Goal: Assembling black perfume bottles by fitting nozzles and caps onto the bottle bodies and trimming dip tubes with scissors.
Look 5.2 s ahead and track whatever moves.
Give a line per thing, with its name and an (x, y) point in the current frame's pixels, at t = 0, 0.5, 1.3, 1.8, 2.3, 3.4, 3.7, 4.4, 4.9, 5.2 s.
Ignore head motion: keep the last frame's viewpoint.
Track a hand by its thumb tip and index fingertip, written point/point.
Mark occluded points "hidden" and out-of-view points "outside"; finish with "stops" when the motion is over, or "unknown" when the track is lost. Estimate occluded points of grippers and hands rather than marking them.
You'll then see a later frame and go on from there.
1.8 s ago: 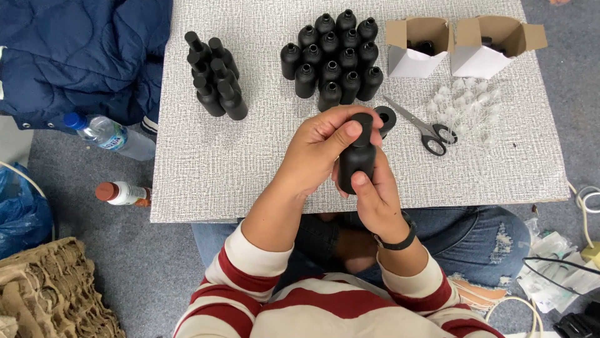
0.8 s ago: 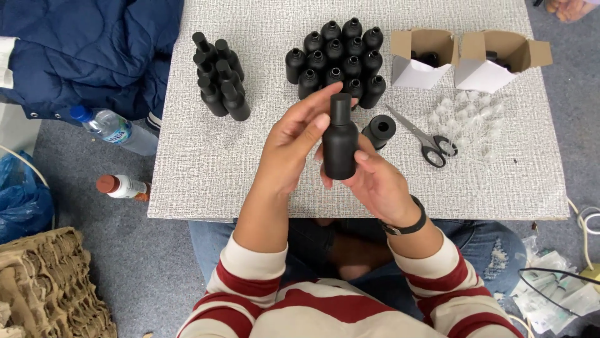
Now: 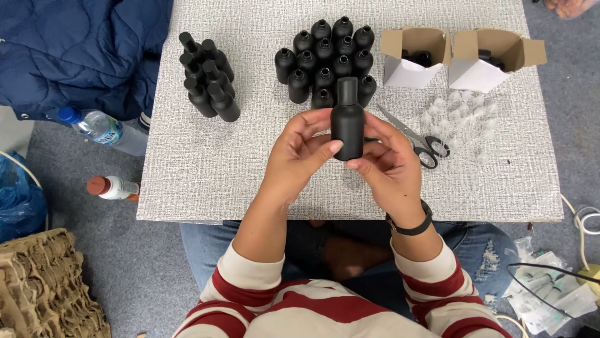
black perfume bottle with cap: (347, 122) (340, 118) (342, 123) (347, 126) (341, 129) (340, 129) (340, 132) (335, 136) (337, 142) (338, 140)
left hand: (339, 145)/(331, 113) (338, 157)/(329, 112) (339, 158)/(328, 115) (335, 157)/(330, 120) (338, 157)/(333, 122) (330, 147)/(337, 125) (335, 154)/(334, 127) (338, 159)/(328, 119) (331, 148)/(323, 113) (319, 145)/(316, 122)
right hand: (349, 160)/(368, 116) (361, 152)/(370, 131) (350, 159)/(361, 140) (345, 162)/(368, 121) (346, 165)/(364, 121) (346, 164)/(365, 120) (348, 163)/(364, 130) (347, 165)/(355, 128) (349, 161)/(365, 133) (361, 156)/(377, 117)

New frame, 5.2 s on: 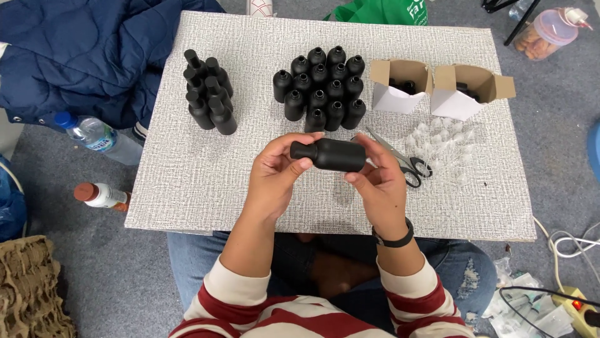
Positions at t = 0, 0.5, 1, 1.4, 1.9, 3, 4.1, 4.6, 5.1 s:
left hand: (313, 158)/(311, 137) (318, 162)/(315, 132) (315, 156)/(314, 134) (313, 156)/(308, 138) (312, 149)/(305, 127) (316, 151)/(310, 127) (323, 161)/(328, 140) (326, 167)/(329, 144) (332, 168)/(328, 142)
right hand: (351, 171)/(367, 136) (359, 170)/(372, 134) (358, 172)/(377, 136) (356, 171)/(370, 136) (355, 172)/(371, 140) (348, 177)/(370, 148) (337, 179)/(355, 143) stops

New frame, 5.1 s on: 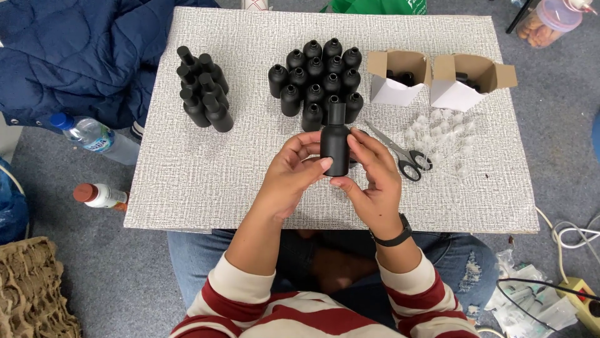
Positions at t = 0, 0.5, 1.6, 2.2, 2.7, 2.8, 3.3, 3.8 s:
black perfume bottle with cap: (335, 143) (335, 148) (297, 160) (280, 154) (255, 118) (250, 112) (236, 92) (230, 83)
left hand: (328, 163)/(324, 137) (331, 172)/(328, 141) (297, 178)/(294, 149) (254, 168)/(233, 138) (253, 164)/(233, 136) (254, 165)/(234, 137) (254, 165)/(237, 137) (254, 164)/(241, 138)
right hand: (332, 176)/(353, 137) (328, 182)/(350, 130) (289, 174)/(299, 146) (279, 162)/(284, 137) (252, 128)/(258, 108) (249, 122)/(255, 102) (237, 104)/(242, 87) (233, 94)/(236, 79)

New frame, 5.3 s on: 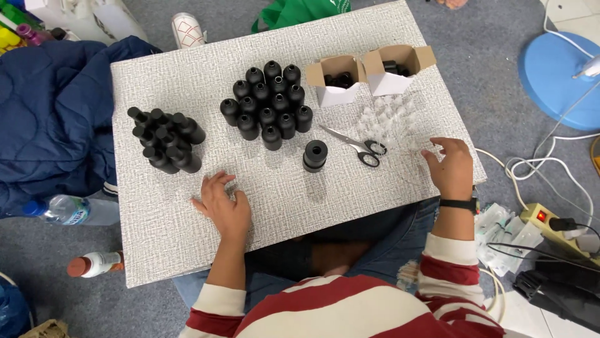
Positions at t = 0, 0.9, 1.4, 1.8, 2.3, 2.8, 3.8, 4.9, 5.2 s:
clear spray pump nozzle: hidden hidden (415, 130) (290, 215) (274, 207) (265, 222) (249, 183) (225, 172) (233, 166)
thin clear dip tube: hidden hidden (438, 132) (298, 176) (262, 150) (283, 178) (311, 144) (300, 170) (294, 179)
left hand: (238, 195)/(235, 182) (238, 194)/(236, 182) (228, 193)/(228, 183) (270, 172)/(295, 159) (278, 178)/(282, 162) (286, 194)/(287, 180) (243, 179)/(238, 168) (269, 187)/(227, 146) (300, 200)/(294, 173)
right hand: (425, 151)/(433, 140) (421, 156)/(426, 143) (419, 130)/(442, 113) (289, 209)/(286, 215) (306, 175)/(304, 161) (293, 162)/(294, 155) (324, 136)/(334, 134) (309, 166)/(310, 171) (297, 178)/(300, 182)

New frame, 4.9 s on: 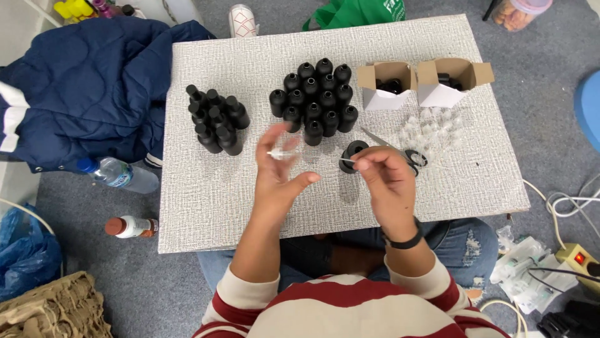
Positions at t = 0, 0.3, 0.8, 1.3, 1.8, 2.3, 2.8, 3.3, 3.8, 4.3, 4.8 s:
black-handled scissors: (392, 148) (392, 148) (397, 151) (399, 149) (466, 128) (440, 139) (440, 165) (397, 169) (404, 170) (383, 157) (373, 152)
clear spray pump nozzle: (278, 153) (285, 149) (295, 142) (295, 142) (295, 142) hidden hidden hidden hidden hidden hidden
thin clear dip tube: (351, 161) (344, 169) (300, 165) (296, 163) (285, 159) (305, 152) (297, 146) (319, 149) (327, 159) (322, 160) (332, 158)
left hand: (320, 173)/(282, 129) (346, 191)/(346, 163) (301, 167)/(300, 161) (296, 165)/(294, 159) (282, 158)/(284, 152) (301, 153)/(307, 143) (292, 146)/(294, 144) (314, 152)/(320, 148) (324, 156)/(329, 156) (319, 157)/(324, 154) (327, 159)/(331, 156)
right hand: (361, 159)/(360, 165) (347, 169)/(349, 174) (407, 166)/(410, 161) (408, 166)/(412, 166) (462, 160)/(453, 161) (414, 164)/(425, 153) (398, 167)/(422, 158) (370, 185)/(371, 179) (372, 191)/(379, 171) (350, 164)/(378, 149) (350, 162)/(377, 152)

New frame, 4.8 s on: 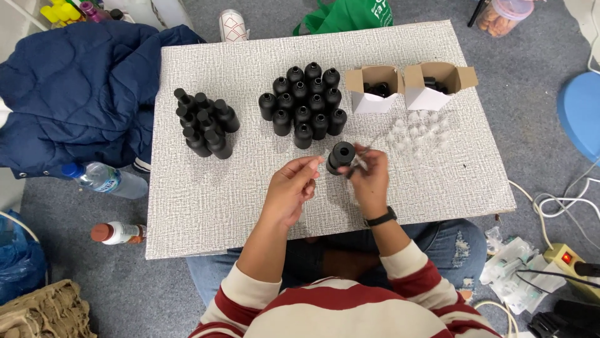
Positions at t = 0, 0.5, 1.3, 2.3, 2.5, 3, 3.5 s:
black-handled scissors: (361, 155) (384, 172) (379, 173) (398, 172) (378, 184) (372, 197) (365, 198)
thin clear dip tube: (320, 161) (329, 182) (334, 189) (353, 173) (361, 173) (370, 175) (357, 177)
thin clear dip tube: hidden (339, 179) (340, 188) (366, 201) (359, 205) hidden hidden
left hand: (314, 163)/(318, 160) (334, 185)/(333, 180) (328, 191)/(329, 189) (350, 179)/(352, 172) (357, 177)/(358, 171) (365, 178)/(365, 171) (355, 181)/(353, 178)
right hand: (338, 165)/(365, 155) (343, 181)/(358, 173) (341, 185)/(356, 176) (379, 183)/(372, 180) (378, 201)/(356, 191) (357, 211)/(359, 210) (344, 223)/(367, 214)

